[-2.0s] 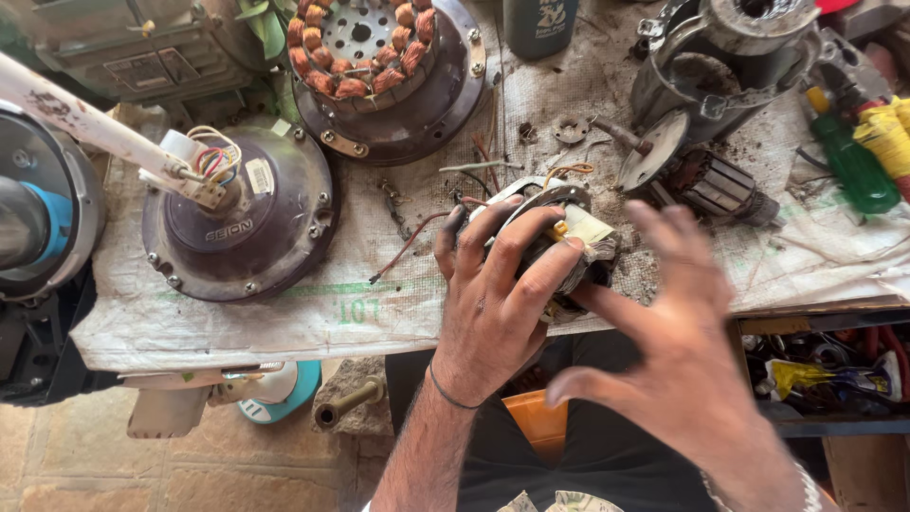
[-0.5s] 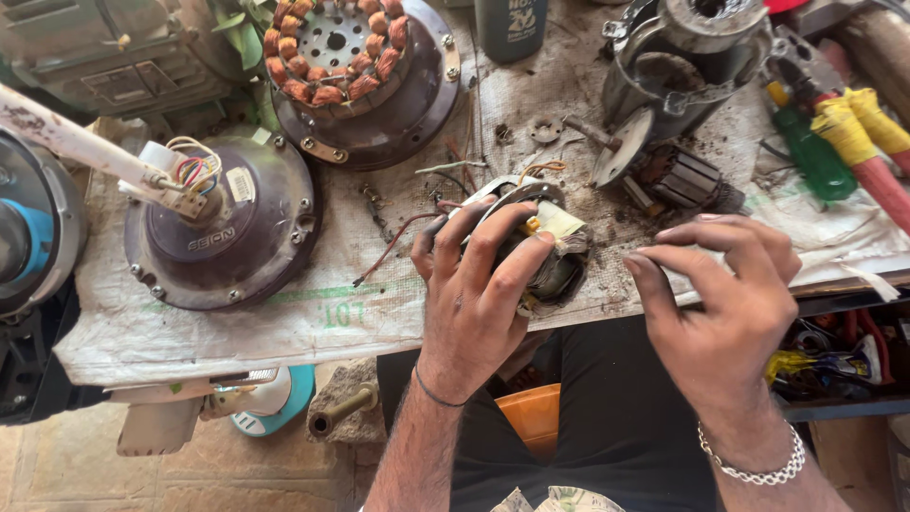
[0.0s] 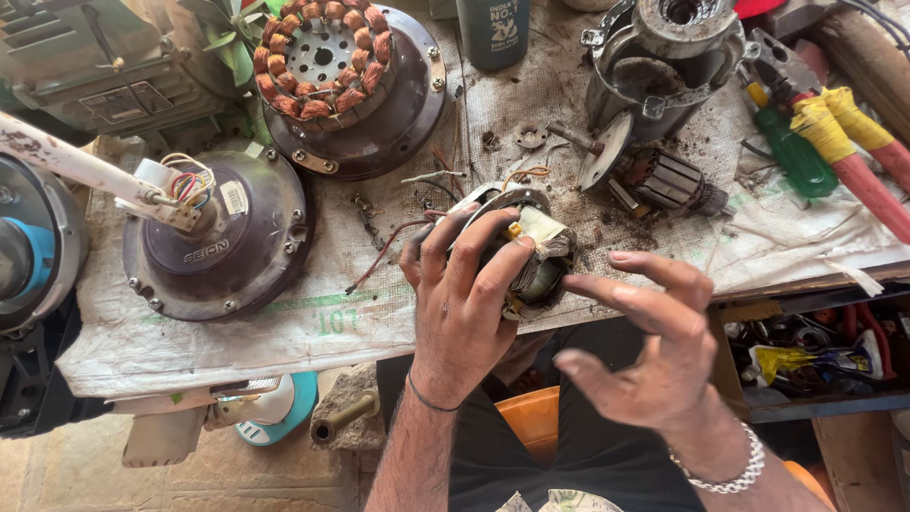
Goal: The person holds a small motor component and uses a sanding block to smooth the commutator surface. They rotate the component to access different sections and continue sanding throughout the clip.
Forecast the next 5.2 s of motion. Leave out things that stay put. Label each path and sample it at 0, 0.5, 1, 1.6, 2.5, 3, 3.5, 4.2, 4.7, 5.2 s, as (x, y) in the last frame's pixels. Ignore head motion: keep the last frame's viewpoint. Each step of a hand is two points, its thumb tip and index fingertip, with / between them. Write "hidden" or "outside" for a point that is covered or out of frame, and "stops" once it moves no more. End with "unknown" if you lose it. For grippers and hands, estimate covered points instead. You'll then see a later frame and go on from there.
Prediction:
left hand: (514, 282)/(524, 240) (501, 282)/(519, 237) (531, 283)/(499, 248) (544, 289)/(480, 212) (547, 321)/(466, 221) (532, 289)/(507, 226) (510, 295)/(529, 241) (524, 291)/(499, 239) (508, 296)/(490, 226) (513, 295)/(488, 223)
right hand: (561, 347)/(624, 273) (558, 350)/(599, 285) (558, 249)/(564, 214) (581, 212)/(602, 192) (494, 283)/(559, 183) (534, 320)/(601, 235) (543, 339)/(584, 272) (552, 311)/(578, 275) (549, 306)/(577, 266) (571, 277)/(575, 258)

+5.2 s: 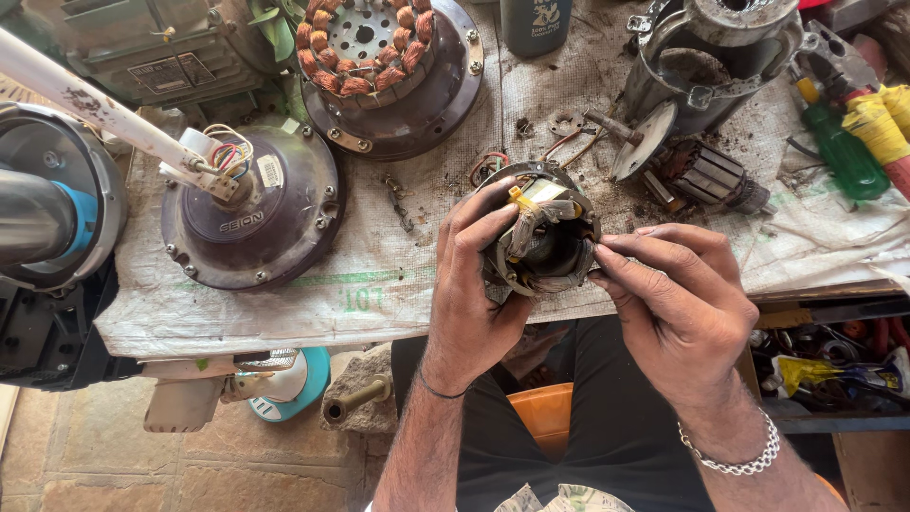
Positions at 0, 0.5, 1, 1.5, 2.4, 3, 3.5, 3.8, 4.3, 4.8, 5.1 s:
small motor stator with wires: (540, 233) (539, 231) (535, 230) (530, 224) (524, 226) (533, 215) (538, 216) (529, 213) (530, 216) (532, 218) (539, 213)
left hand: (533, 285)/(514, 208) (526, 285)/(511, 210) (527, 281)/(506, 207) (538, 274)/(502, 195) (536, 281)/(506, 188) (590, 249)/(483, 122) (592, 244)/(461, 101) (591, 247)/(456, 106) (591, 249)/(452, 104) (590, 252)/(448, 105) (597, 257)/(446, 103)
right hand: (595, 269)/(601, 248) (580, 285)/(597, 249) (576, 281)/(592, 248) (570, 273)/(588, 242) (543, 188)/(536, 167) (549, 178)/(540, 138) (512, 198)/(525, 156) (531, 135)/(535, 144) (523, 126)/(533, 151) (530, 134)/(538, 154) (570, 165)/(546, 149)

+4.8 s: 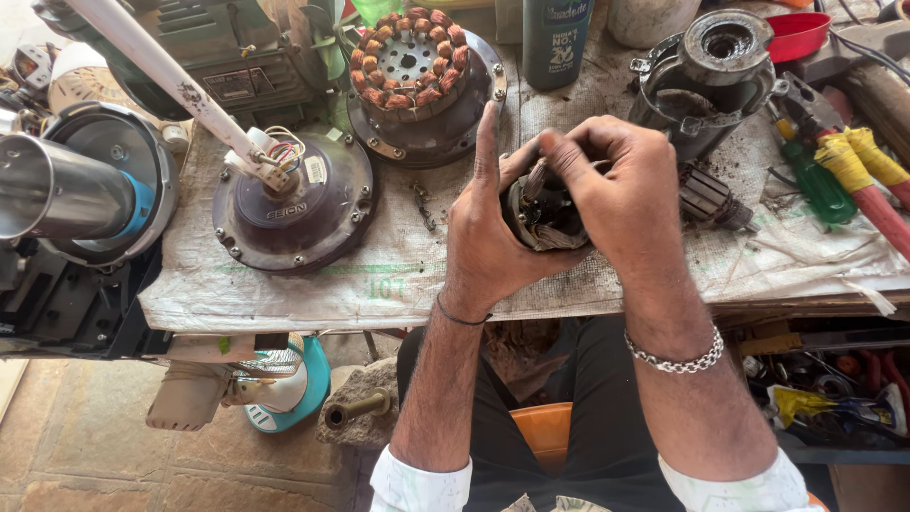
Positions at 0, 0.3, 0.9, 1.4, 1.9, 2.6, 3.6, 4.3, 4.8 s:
small motor stator with wires: (546, 206) (552, 202) (556, 205) (553, 203) (546, 194) (545, 188) (537, 171) (532, 170) (527, 166)
left hand: (593, 239)/(487, 105) (599, 243)/(485, 104) (600, 244)/(495, 105) (596, 239)/(492, 103) (598, 235)/(492, 138) (588, 224)/(520, 139) (573, 204)/(489, 122) (568, 203)/(483, 130) (565, 201)/(489, 127)
right hand: (548, 137)/(553, 157) (579, 165)/(560, 150) (560, 158)/(562, 152) (561, 176)/(564, 151) (590, 114)/(579, 116) (564, 142)/(570, 133) (559, 99)/(562, 100) (556, 109)/(554, 114) (551, 213)/(557, 174)

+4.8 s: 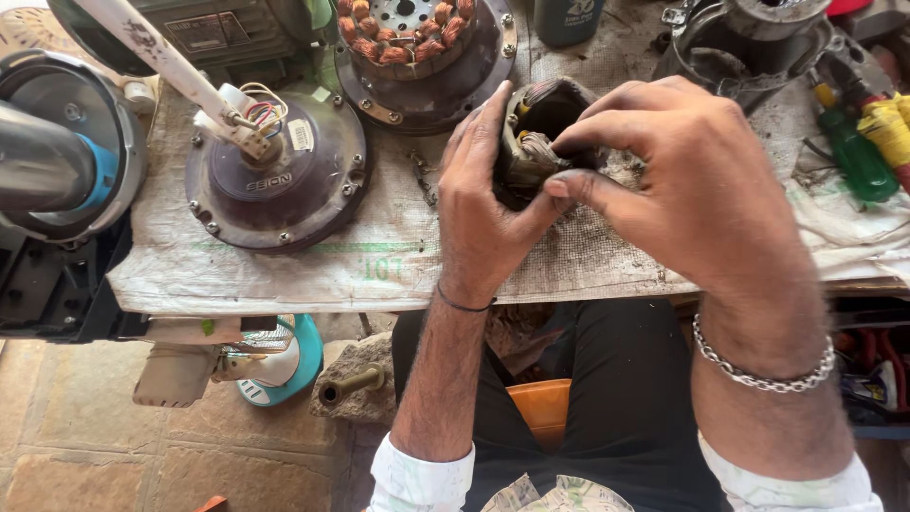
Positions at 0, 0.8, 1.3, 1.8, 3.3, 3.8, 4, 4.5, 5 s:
small motor stator with wires: (545, 138) (536, 154) (528, 167) (549, 184) (539, 142) (543, 135) (547, 139) stops
left hand: (585, 178)/(500, 91) (588, 185)/(473, 92) (589, 215)/(459, 127) (570, 211)/(520, 197) (595, 203)/(487, 101) (596, 194)/(507, 80) (590, 187)/(518, 76) (574, 193)/(538, 87) (574, 192)/(531, 87)
right hand: (570, 192)/(581, 148) (535, 141)/(562, 149) (602, 154)/(645, 86) (545, 269)/(618, 188) (558, 209)/(628, 144) (567, 196)/(634, 132) (566, 195)/(633, 128) outside (821, 60)/(832, 51)

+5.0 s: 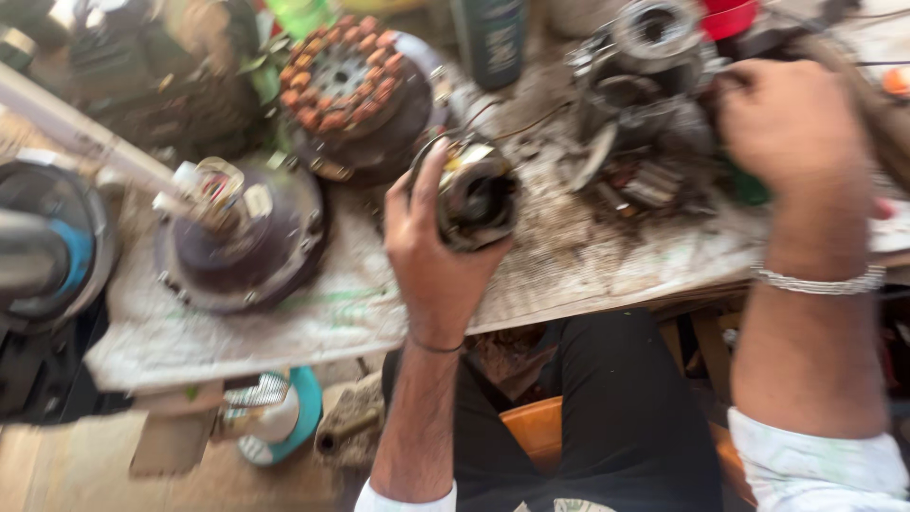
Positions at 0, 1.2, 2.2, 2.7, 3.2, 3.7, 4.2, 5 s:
folded reddish sandpaper: hidden (633, 235) (602, 258) (618, 229) (641, 229) (615, 238) (613, 230) (551, 233)
left hand: (508, 228)/(443, 146) (518, 242)/(458, 150) stops
right hand: (720, 81)/(730, 71) (621, 262)/(629, 215) (585, 268)/(597, 223) (603, 257)/(620, 205) (694, 208)/(645, 208) (641, 241)/(642, 250) (601, 236)/(617, 203) (527, 254)/(547, 217)

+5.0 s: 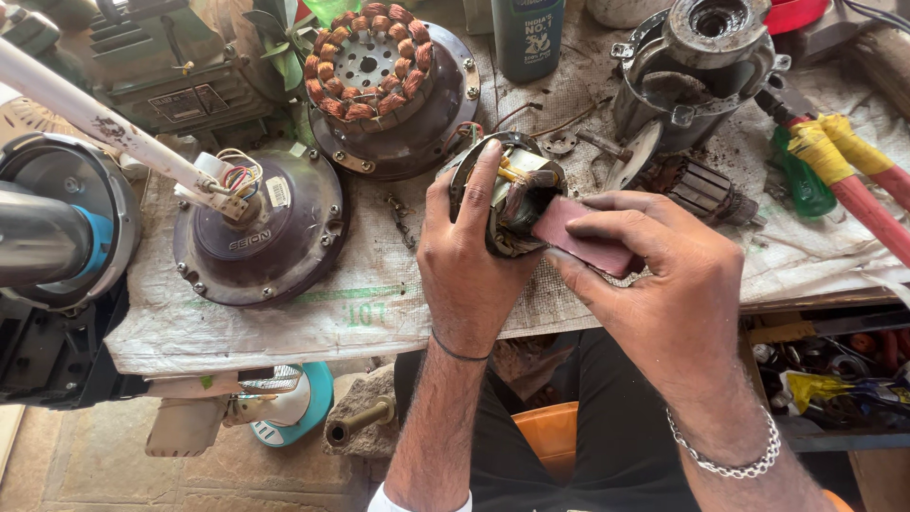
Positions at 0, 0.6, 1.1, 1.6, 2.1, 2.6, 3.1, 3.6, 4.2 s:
folded reddish sandpaper: (586, 236) (605, 229) (579, 230) (550, 218) (544, 220) (550, 212) (548, 217) (548, 225) (554, 219)
left hand: (553, 235)/(492, 142) (551, 235)/(494, 143) (550, 232)/(492, 142) (539, 231)/(488, 144) (544, 230)/(493, 142) (536, 227)/(493, 148) (538, 230)/(492, 150) (543, 226)/(494, 145) (542, 222)/(494, 145)
right hand: (559, 257)/(583, 219) (578, 247)/(600, 206) (564, 246)/(575, 221) (546, 247)/(547, 208) (553, 264)/(550, 227) (551, 255)/(538, 231) (552, 262)/(548, 239) (550, 237)/(547, 210) (540, 234)/(541, 209)

